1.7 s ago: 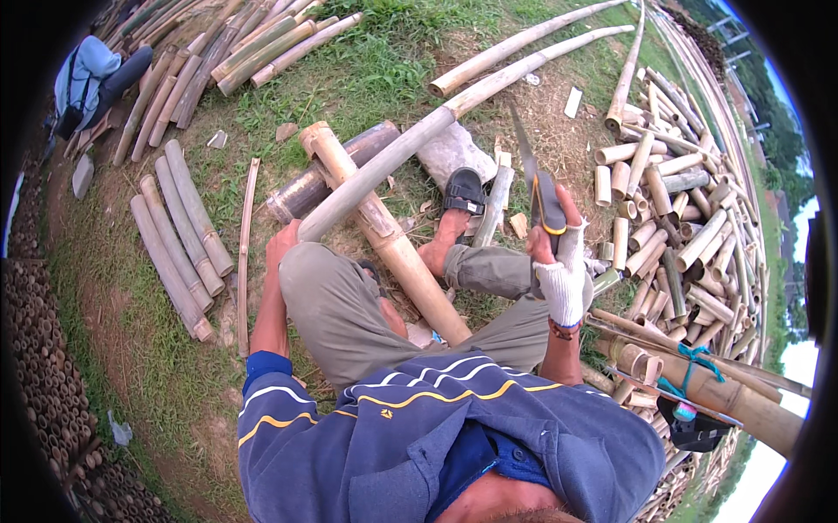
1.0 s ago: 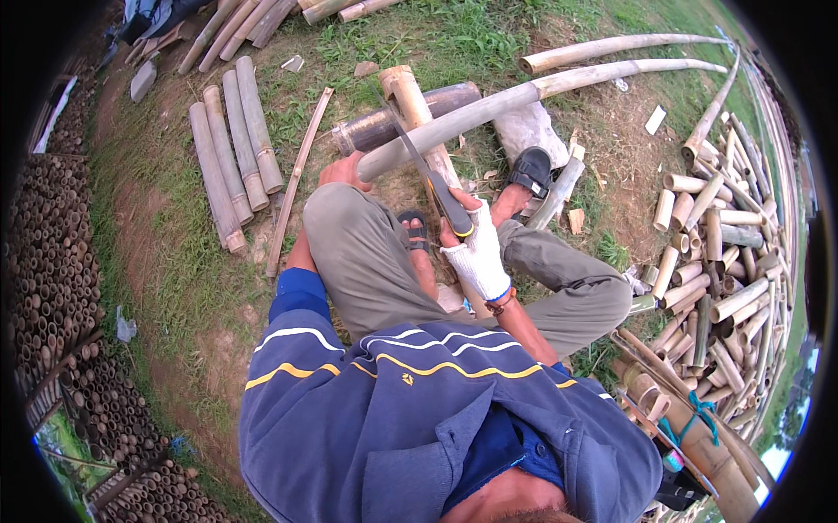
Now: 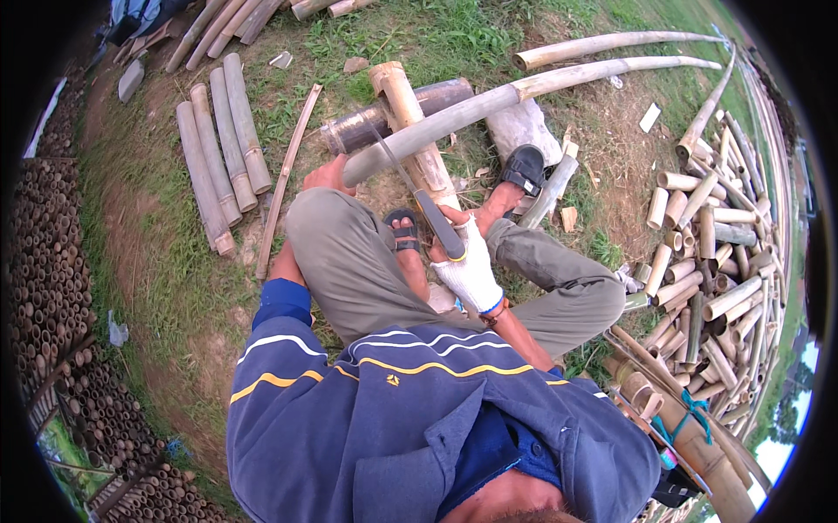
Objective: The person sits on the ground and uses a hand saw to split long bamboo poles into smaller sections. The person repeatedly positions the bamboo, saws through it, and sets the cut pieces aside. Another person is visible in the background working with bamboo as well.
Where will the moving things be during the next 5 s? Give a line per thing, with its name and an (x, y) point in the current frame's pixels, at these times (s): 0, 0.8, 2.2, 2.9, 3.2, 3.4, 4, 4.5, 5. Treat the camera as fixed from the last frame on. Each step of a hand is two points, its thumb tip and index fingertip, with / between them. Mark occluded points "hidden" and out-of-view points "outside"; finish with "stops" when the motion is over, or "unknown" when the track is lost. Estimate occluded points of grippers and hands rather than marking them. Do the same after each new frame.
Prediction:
hand saw with black and yellow handle: (414, 188) (447, 239) (440, 241) (429, 217) (400, 158) (436, 242) (436, 223) (402, 155) (411, 164)
left hand: (352, 192)/(345, 160) (368, 183)/(356, 159) (363, 184)/(348, 161) (361, 183)/(348, 159) (363, 179)/(348, 155) (361, 182)/(346, 158) (359, 180)/(344, 155) (364, 178)/(347, 156) (367, 181)/(352, 157)
right hand: (436, 245)/(441, 206) (481, 312)/(483, 279) (446, 290)/(452, 260) (432, 271)/(440, 234) (411, 219)/(416, 184) (439, 295)/(447, 261) (448, 295)/(455, 254) (414, 217)/(418, 186) (424, 222)/(431, 188)

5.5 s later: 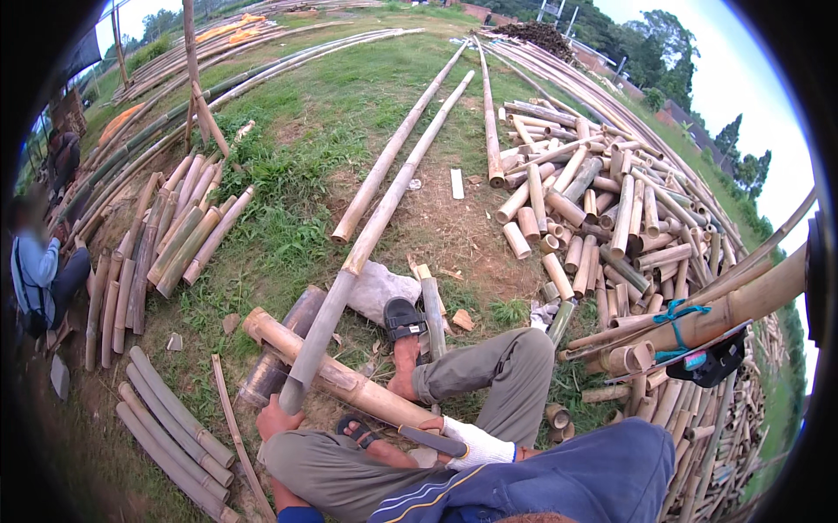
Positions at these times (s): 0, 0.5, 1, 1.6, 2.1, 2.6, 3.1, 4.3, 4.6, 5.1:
hand saw with black and yellow handle: (377, 418) (337, 403) (291, 374) (297, 371) (305, 374) (294, 375) (303, 377) (388, 421) (314, 380) (369, 409)
right hand: (432, 454)/(413, 427) (380, 438)/(364, 410) (342, 401)/(326, 378) (351, 401)/(336, 377) (353, 403)/(341, 378) (336, 403)/(322, 378) (354, 411)/(340, 388) (454, 449)/(433, 426) (370, 415)/(352, 390) (441, 438)/(425, 418)

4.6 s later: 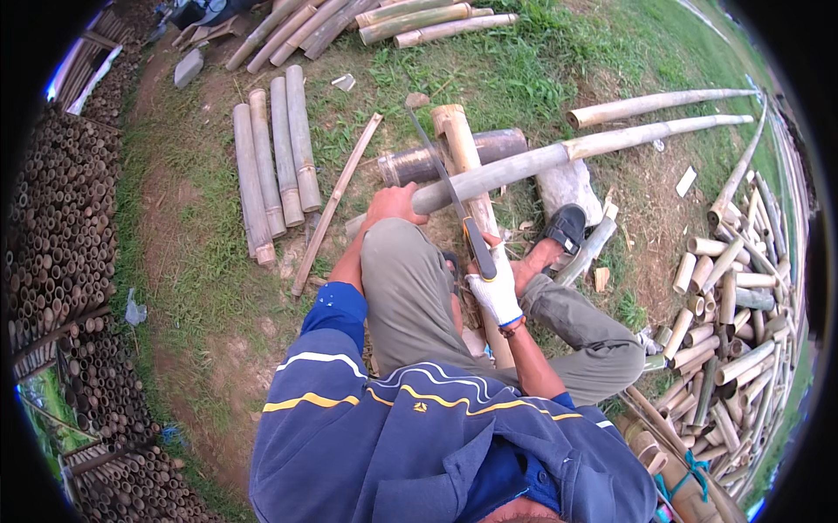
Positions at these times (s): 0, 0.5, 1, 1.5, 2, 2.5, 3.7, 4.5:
hand saw with black and yellow handle: (458, 207) (481, 270) (483, 268) (458, 210) (459, 212) (482, 279) (479, 290) (470, 270)
right hand: (475, 276)/(482, 243) (508, 348)/(515, 320) (511, 340)/(516, 311) (479, 282)/(485, 250) (479, 287)/(485, 256) (500, 345)/(510, 316) (490, 359)/(501, 327) (479, 333)/(488, 303)

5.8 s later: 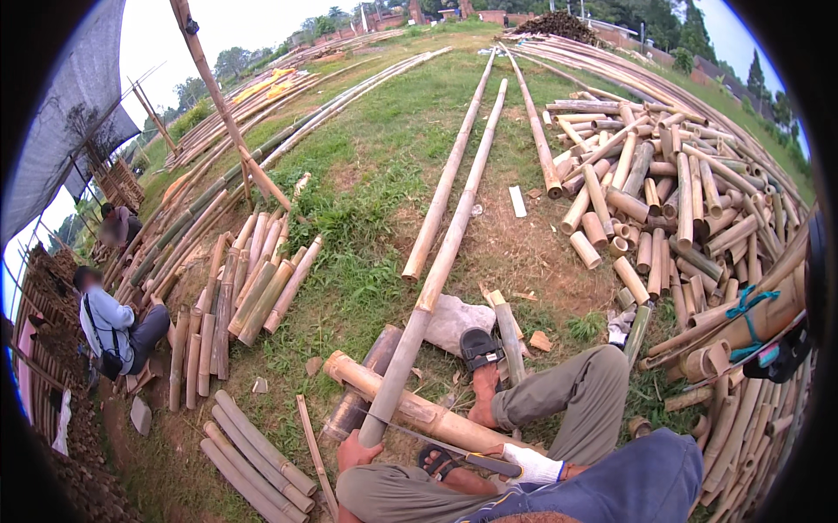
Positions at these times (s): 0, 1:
hand saw with black and yellow handle: (443, 445) (405, 428)
right hand: (495, 479)/(480, 453) (440, 459)/(426, 437)

